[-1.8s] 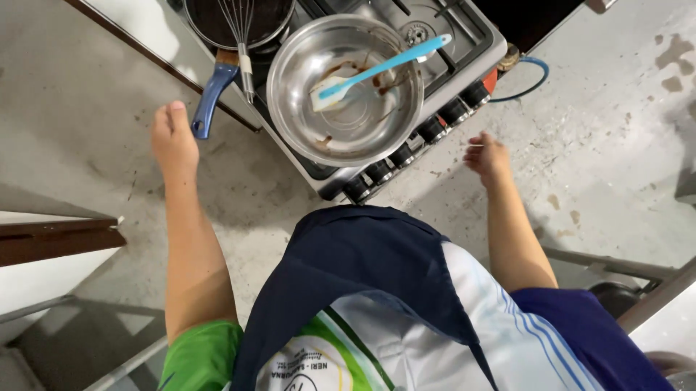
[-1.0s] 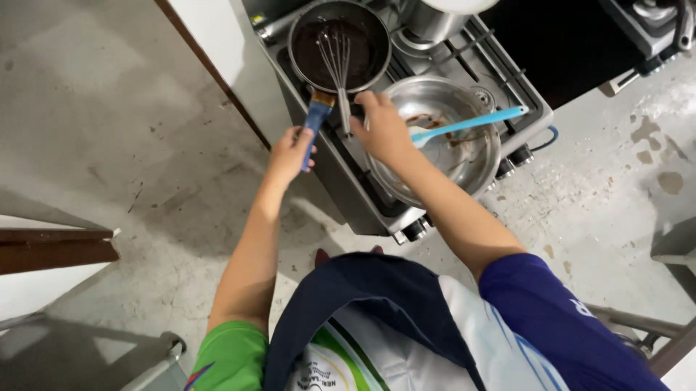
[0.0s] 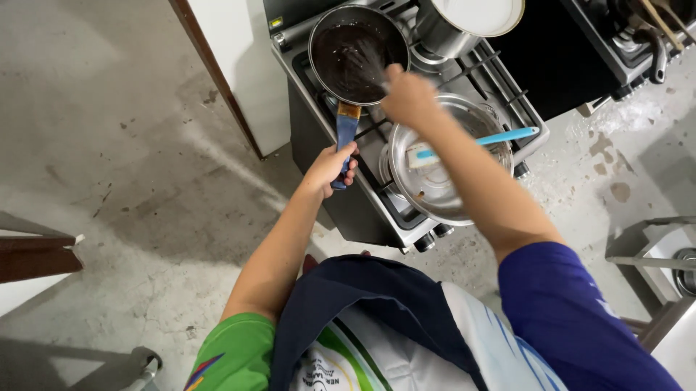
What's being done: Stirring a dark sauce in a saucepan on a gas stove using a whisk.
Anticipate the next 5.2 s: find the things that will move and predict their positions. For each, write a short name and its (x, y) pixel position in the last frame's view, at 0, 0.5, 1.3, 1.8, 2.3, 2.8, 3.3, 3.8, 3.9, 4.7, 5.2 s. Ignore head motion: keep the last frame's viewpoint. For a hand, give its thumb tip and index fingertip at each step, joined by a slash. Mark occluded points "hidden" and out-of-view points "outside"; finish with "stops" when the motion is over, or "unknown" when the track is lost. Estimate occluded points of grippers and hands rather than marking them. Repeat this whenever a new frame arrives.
metal wire whisk: (378, 74) (405, 49) (408, 45) (371, 74) (372, 45) (379, 64) (385, 82) (409, 45) (417, 42) (440, 36) (382, 71)
right hand: (388, 101)/(392, 80) (412, 65)/(418, 51) (418, 64)/(421, 50) (395, 89)/(389, 72) (400, 57)/(382, 48) (444, 48)/(451, 52) (404, 80)/(395, 85) (425, 48)/(416, 47) (431, 43)/(422, 43) (455, 36)/(444, 34) (407, 91)/(393, 74)

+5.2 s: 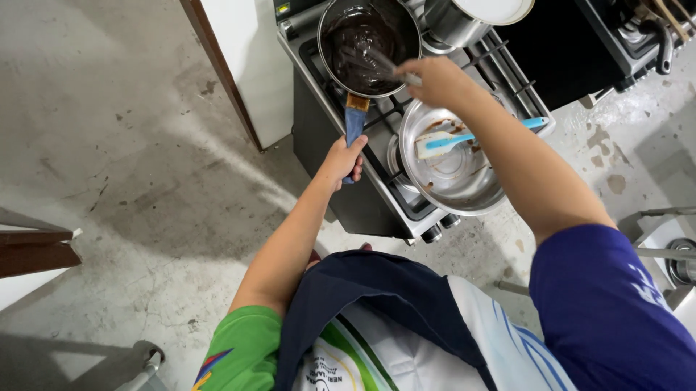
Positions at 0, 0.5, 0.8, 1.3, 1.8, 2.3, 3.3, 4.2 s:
metal wire whisk: (386, 68) (389, 78) (411, 48) (385, 86) (399, 73) (380, 52) (400, 56) (376, 62)
right hand: (413, 91)/(399, 72) (414, 87)/(402, 73) (426, 69)/(418, 57) (411, 92)/(406, 87) (410, 90)/(412, 85) (404, 78)/(399, 74) (405, 90)/(405, 86) (392, 97)/(390, 87)

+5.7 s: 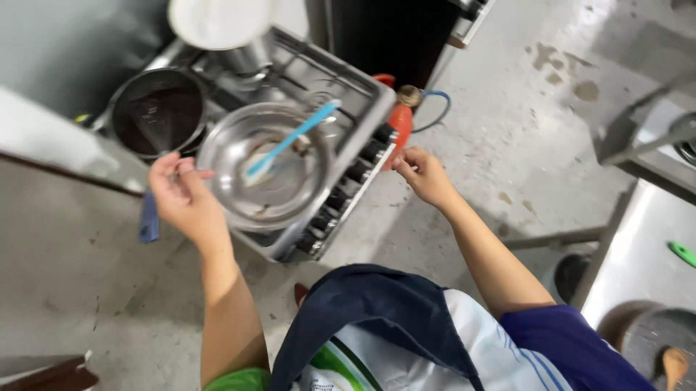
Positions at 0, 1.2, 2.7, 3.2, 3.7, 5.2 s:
left hand: (188, 165)/(177, 157) (461, 78)/(465, 73) (519, 58)/(515, 57) (520, 59)/(517, 58) (499, 78)/(497, 74) (411, 161)/(406, 165)
right hand: (396, 164)/(394, 167) (609, 3)/outside unknown

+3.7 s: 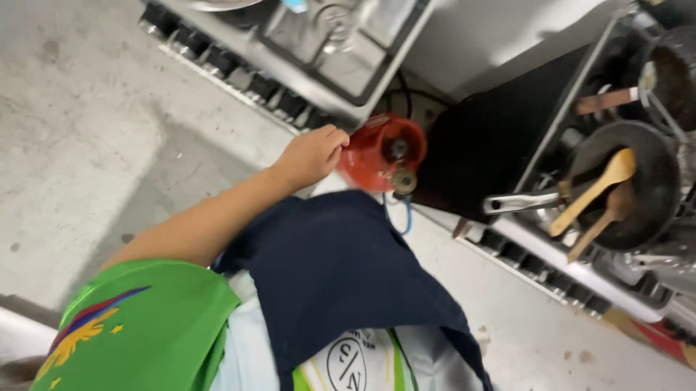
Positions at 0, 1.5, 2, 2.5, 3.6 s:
red long-nosed gas lighter: hidden outside outside outside (390, 65)
black stove knob: (261, 87) (261, 87) (273, 105) (277, 113) (280, 136)
left hand: (338, 149)/(342, 144) (279, 126)/(284, 132) (278, 127)/(283, 132) (274, 126)/(280, 135) (255, 158)/(269, 168)

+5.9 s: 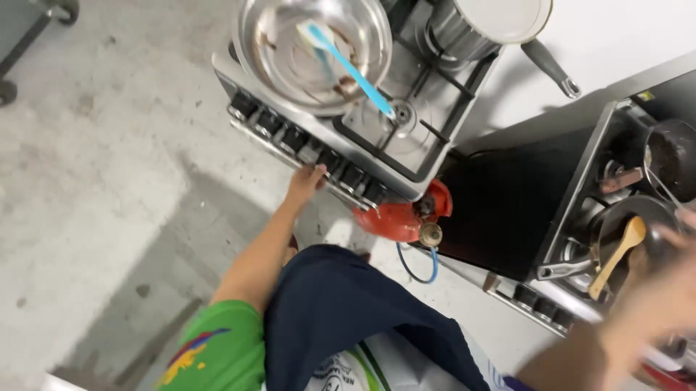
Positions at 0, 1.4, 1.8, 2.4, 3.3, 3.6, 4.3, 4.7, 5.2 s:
left hand: (324, 168)/(321, 176) outside outside outside outside outside outside outside outside

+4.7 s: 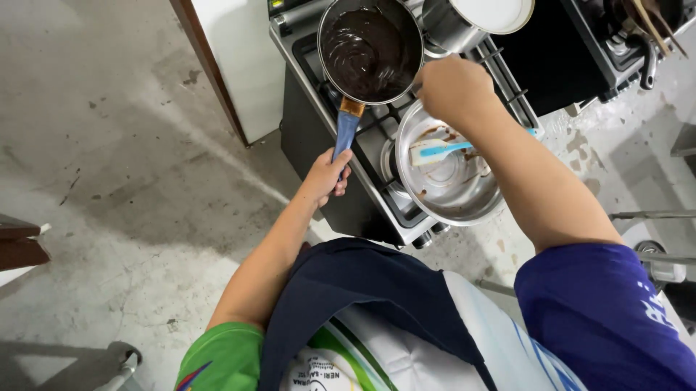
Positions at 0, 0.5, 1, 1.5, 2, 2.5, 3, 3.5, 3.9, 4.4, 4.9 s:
dark saucepan with blue handle: (370, 51) (367, 50) (366, 48) (362, 46) (365, 51) (363, 53) (365, 49) (360, 56) (364, 64) (367, 52) (368, 57)
metal wire whisk: (402, 83) (387, 61) (407, 73) (393, 68) (383, 47) (379, 78) (381, 52) (376, 91) (377, 97) (408, 56) (406, 92)
right hand: (423, 82)/(423, 80) (412, 77)/(410, 69) (424, 76)/(424, 77) (416, 71)/(416, 65) (399, 61)/(398, 51) (402, 89)/(395, 81) (403, 74)/(399, 71) (394, 103)/(395, 103) (396, 113)/(394, 100) (427, 81)/(423, 63) (432, 99)/(431, 98)

